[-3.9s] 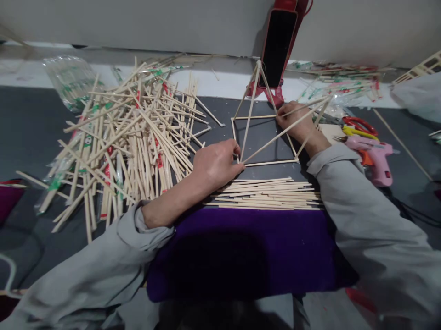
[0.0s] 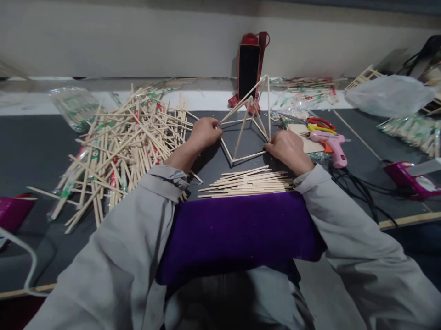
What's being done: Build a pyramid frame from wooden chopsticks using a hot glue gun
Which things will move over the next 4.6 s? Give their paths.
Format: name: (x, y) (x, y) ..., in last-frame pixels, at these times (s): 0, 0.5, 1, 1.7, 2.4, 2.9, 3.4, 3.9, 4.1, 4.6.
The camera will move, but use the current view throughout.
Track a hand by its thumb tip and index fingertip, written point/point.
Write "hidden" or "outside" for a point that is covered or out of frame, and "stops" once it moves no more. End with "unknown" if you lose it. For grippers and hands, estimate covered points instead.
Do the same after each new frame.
left hand: (218, 133)/(221, 132) (218, 133)/(219, 130) (218, 131)/(218, 126) (261, 162)/(261, 162) (256, 150)/(253, 151) stops
right hand: (269, 144)/(273, 145) (269, 146)/(271, 147) (279, 142)/(273, 147) (278, 148)/(271, 146) (275, 147)/(270, 146) (274, 147)/(271, 146) (276, 147)/(270, 147) (275, 147)/(271, 147) (275, 148)/(271, 148) (272, 150)/(269, 150)

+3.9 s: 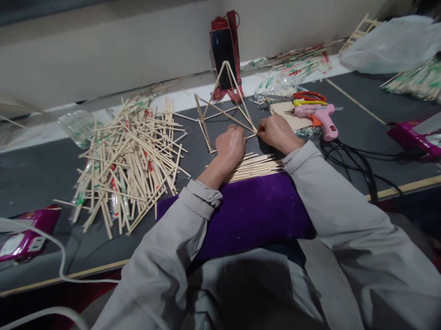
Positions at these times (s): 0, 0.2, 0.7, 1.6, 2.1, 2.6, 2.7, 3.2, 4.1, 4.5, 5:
pink hot glue gun: (320, 115) (320, 115) (320, 115) (320, 115) (318, 115) (322, 113) (323, 113) (339, 83) (287, 130) (283, 131) (282, 132)
right hand: (261, 132)/(259, 133) (261, 133)/(259, 133) (259, 135)/(257, 136) (257, 135)/(257, 135) (325, 113)/(328, 114) (327, 123)/(326, 128) (329, 121)/(327, 127) (339, 102)/(343, 97) (281, 146)/(283, 146) (277, 146)/(276, 134) unknown

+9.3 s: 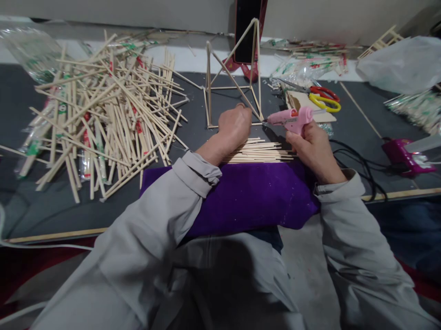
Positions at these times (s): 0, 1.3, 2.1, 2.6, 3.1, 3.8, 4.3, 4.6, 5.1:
pink hot glue gun: hidden (293, 119) (294, 123) (356, 92) (341, 103) (328, 113) (328, 113) (329, 110) (326, 110)

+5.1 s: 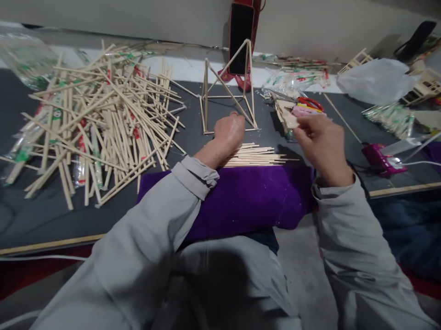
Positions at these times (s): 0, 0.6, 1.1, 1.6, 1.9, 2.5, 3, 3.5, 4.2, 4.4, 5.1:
right hand: (296, 131)/(292, 124) (258, 123)/(255, 123) (257, 126)/(256, 126) (258, 126)/(256, 127) (258, 126)/(256, 128) (256, 125)/(255, 128) (262, 127)/(256, 129) (260, 129)/(255, 129) (258, 125)/(255, 124) stops

